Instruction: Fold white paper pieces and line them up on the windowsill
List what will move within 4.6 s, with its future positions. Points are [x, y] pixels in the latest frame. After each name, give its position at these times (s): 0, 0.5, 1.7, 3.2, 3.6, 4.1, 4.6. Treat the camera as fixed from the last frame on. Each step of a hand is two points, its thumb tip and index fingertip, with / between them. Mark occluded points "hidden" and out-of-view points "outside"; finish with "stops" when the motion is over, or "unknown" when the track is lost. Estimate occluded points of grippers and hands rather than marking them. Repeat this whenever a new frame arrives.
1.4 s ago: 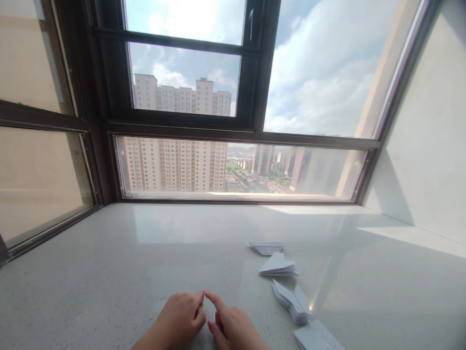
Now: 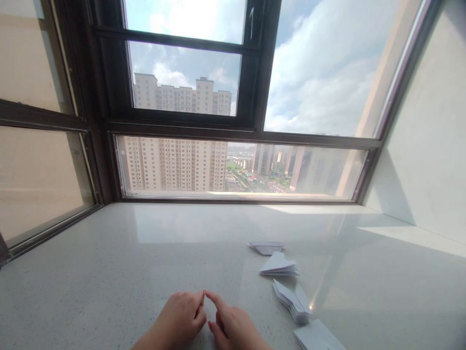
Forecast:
triangular folded white paper stack: [279, 265] [279, 265] [279, 265] [279, 265] [275, 265] [225, 277] [224, 281]
right hand: [215, 332]/[204, 296] [215, 332]/[204, 295] [215, 331]/[205, 296] [258, 239]/[253, 235] [270, 249]/[269, 247] [232, 256]/[228, 247] [267, 264]/[274, 266]

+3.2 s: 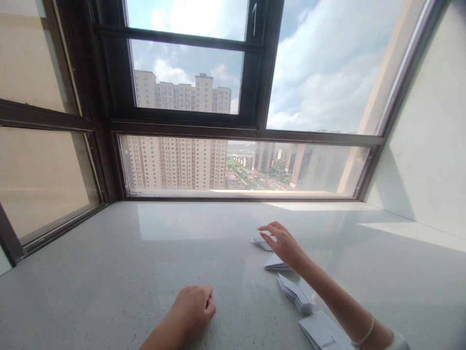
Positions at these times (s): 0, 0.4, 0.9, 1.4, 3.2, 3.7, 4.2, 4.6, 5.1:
triangular folded white paper stack: [277, 263] [280, 261] [232, 272] [231, 276] [224, 272] [221, 272] [217, 269] [211, 268] [208, 260]
pointed zigzag folded paper stack: [296, 294] [296, 294] [296, 294] [294, 293] [271, 329] [241, 314] [228, 302] [226, 298] [233, 284]
square folded white paper stack: [324, 332] [324, 332] [324, 332] [324, 332] [311, 330] [258, 305] [247, 294] [247, 289] [247, 280]
left hand: [207, 301]/[209, 310] [207, 302]/[210, 309] [208, 302]/[210, 309] [207, 303]/[210, 311] [242, 327]/[246, 290] [234, 323]/[233, 281] [216, 294]/[221, 271] [214, 292]/[214, 268] [212, 290]/[215, 266]
right hand: [263, 236]/[258, 232] [274, 245]/[272, 244] [238, 252]/[233, 244] [272, 260]/[278, 262] outside/[295, 290] [250, 297]/[238, 266] [226, 321]/[225, 281] [230, 313]/[227, 270] [242, 300]/[231, 269]

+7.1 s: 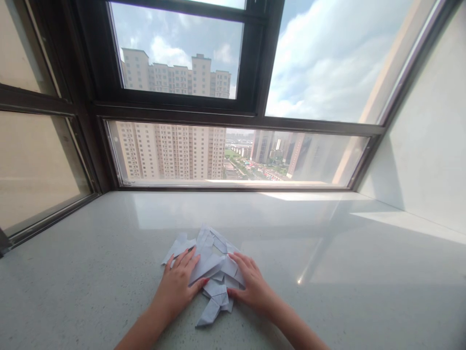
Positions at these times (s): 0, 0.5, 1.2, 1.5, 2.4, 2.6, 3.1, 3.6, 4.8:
triangular folded white paper stack: [205, 262] [201, 251] [211, 266] [212, 269] [210, 283] [209, 283] [199, 271] [202, 303] [206, 287]
square folded white paper stack: [233, 268] [233, 264] [236, 266] [235, 266] [235, 263] [233, 267] [237, 258] [229, 276] [233, 265]
left hand: [205, 279]/[201, 259] [192, 261]/[197, 258] [208, 283]/[211, 259] [202, 275]/[211, 259] [213, 298]/[217, 265] [205, 279]/[213, 259] [198, 258]/[197, 248] [204, 266]/[208, 252] [214, 308]/[221, 274]
right hand: [228, 290]/[228, 257] [234, 266]/[227, 256] [233, 268]/[229, 259] [232, 275]/[232, 256] [236, 262]/[233, 258] [239, 258]/[233, 263] [249, 251]/[245, 265] [246, 257]/[235, 253] [234, 267]/[226, 261]

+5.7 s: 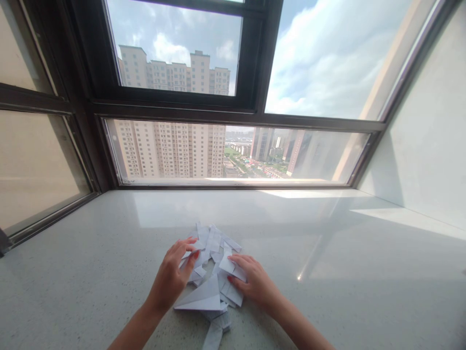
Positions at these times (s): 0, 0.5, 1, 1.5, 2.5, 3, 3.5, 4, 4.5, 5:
long narrow folded white paper: [230, 241] [230, 241] [230, 241] [230, 241] [230, 241] [230, 241] [230, 241] [230, 241] [230, 241] [187, 224]
triangular folded white paper stack: [203, 297] [208, 285] [205, 286] [195, 279] [153, 273] [136, 265] [137, 261] [135, 265] stops
pointed zigzag folded paper stack: [216, 327] [216, 327] [216, 327] [197, 324] [170, 321] [150, 307] [140, 290] stops
square folded white paper stack: [233, 266] [242, 261] [234, 264] [235, 264] [209, 255] [193, 249] stops
left hand: [197, 257]/[198, 257] [215, 298]/[214, 263] [218, 291]/[218, 258] [256, 321]/[256, 280] [213, 268]/[213, 251] [195, 261]/[198, 241] [151, 249]/[148, 239] [216, 253]/[215, 236] [230, 239]/[229, 233] [192, 213]/[191, 207]
right hand: [231, 278]/[227, 260] [242, 256]/[235, 251] [241, 255]/[237, 244] [252, 246]/[248, 237] [248, 248]/[243, 242] [246, 250]/[240, 244] [243, 251]/[237, 246] stops

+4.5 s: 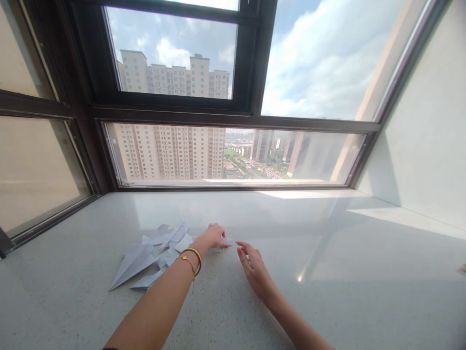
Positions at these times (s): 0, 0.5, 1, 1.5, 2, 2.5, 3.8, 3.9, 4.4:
long narrow folded white paper: [225, 241] [184, 225] [159, 249] [150, 248] stops
triangular folded white paper stack: [135, 264] [135, 264] [135, 264] [127, 267] stops
left hand: [227, 240]/[226, 234] [190, 214]/[188, 208] [198, 254]/[199, 241] [185, 253]/[188, 239] [213, 294]/[213, 267] stops
right hand: [240, 251]/[236, 245] [238, 252]/[235, 246] [238, 253]/[235, 247] [237, 253]/[233, 248] [227, 270]/[227, 251] [225, 278]/[225, 255] [223, 285]/[221, 262] unknown

